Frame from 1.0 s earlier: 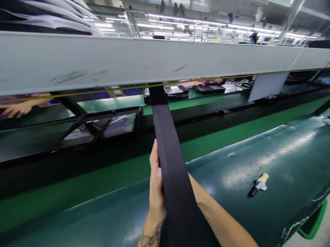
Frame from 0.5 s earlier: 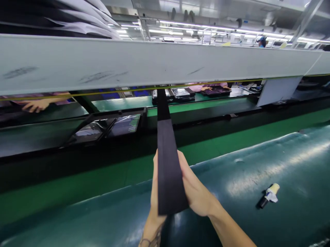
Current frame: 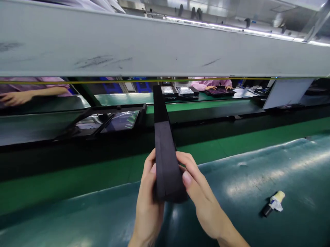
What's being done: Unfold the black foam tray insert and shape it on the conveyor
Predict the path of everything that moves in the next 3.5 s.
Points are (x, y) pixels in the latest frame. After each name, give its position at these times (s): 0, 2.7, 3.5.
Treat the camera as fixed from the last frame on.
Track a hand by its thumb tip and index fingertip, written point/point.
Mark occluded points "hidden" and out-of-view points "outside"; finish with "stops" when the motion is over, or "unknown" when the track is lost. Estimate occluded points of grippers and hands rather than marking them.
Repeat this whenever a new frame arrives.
black foam tray insert: (166, 145) (174, 146) (157, 157)
left hand: (154, 165)/(160, 150) (183, 209)/(183, 182) (160, 194)/(133, 153)
right hand: (182, 172)/(171, 155) (197, 199)/(188, 194) outside/(165, 232)

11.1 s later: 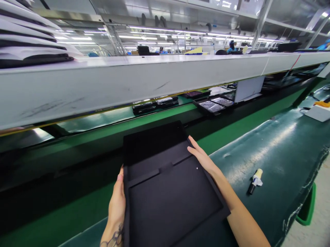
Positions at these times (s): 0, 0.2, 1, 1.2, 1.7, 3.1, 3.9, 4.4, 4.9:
black foam tray insert: (168, 182) (169, 181) (172, 188) stops
left hand: (119, 174)/(123, 167) (121, 172)/(126, 165) (151, 175)/(147, 166) (163, 177)/(164, 172) (163, 178)/(163, 177) (161, 175)/(161, 180) (143, 177)/(145, 184) (149, 174)/(152, 181) (141, 181)/(144, 188)
right hand: (187, 147)/(188, 136) (185, 149)/(186, 138) (181, 165)/(179, 160) (178, 165)/(178, 167) (178, 165)/(180, 167) (172, 171)/(173, 171) (173, 167)/(176, 171) (170, 168)/(174, 173) (178, 167)/(185, 175)

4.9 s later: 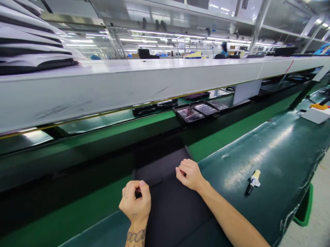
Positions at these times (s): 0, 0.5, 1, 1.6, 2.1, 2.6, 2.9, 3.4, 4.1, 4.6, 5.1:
left hand: (141, 181)/(143, 188) (153, 178)/(154, 185) (155, 176)/(156, 184) (145, 180)/(147, 189) (157, 175)/(157, 183) (146, 181)/(147, 189) (150, 180)/(151, 189) (160, 176)/(159, 185) (161, 177)/(161, 184) (169, 179)/(169, 187) (214, 226)/(212, 211)
right hand: (178, 168)/(184, 176) (170, 172)/(176, 179) (170, 175)/(176, 180) (180, 171)/(178, 172) (167, 176)/(166, 178) (176, 174)/(182, 180) (171, 176)/(177, 182) (169, 174)/(175, 179) (166, 177)/(172, 182) (176, 174)/(182, 181) (186, 161)/(189, 170)

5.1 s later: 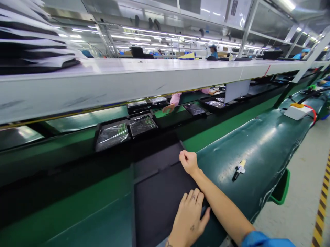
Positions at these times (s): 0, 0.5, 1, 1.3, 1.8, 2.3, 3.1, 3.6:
black foam tray insert: (165, 183) (165, 183) (165, 183) (165, 183) (165, 183) (165, 183) (174, 180) (185, 177)
left hand: (205, 208)/(204, 196) (214, 216)/(213, 203) (217, 225)/(221, 209) (220, 225)/(222, 209) (215, 225)/(219, 216) (215, 229)/(218, 220) (210, 232)/(212, 217) (192, 223)/(203, 219)
right hand: (180, 153)/(183, 162) (178, 154)/(180, 163) (163, 173)/(176, 182) (168, 168)/(178, 180) (165, 177)/(173, 189) (168, 182)/(174, 192) (200, 215)/(199, 207) (231, 220)/(225, 206)

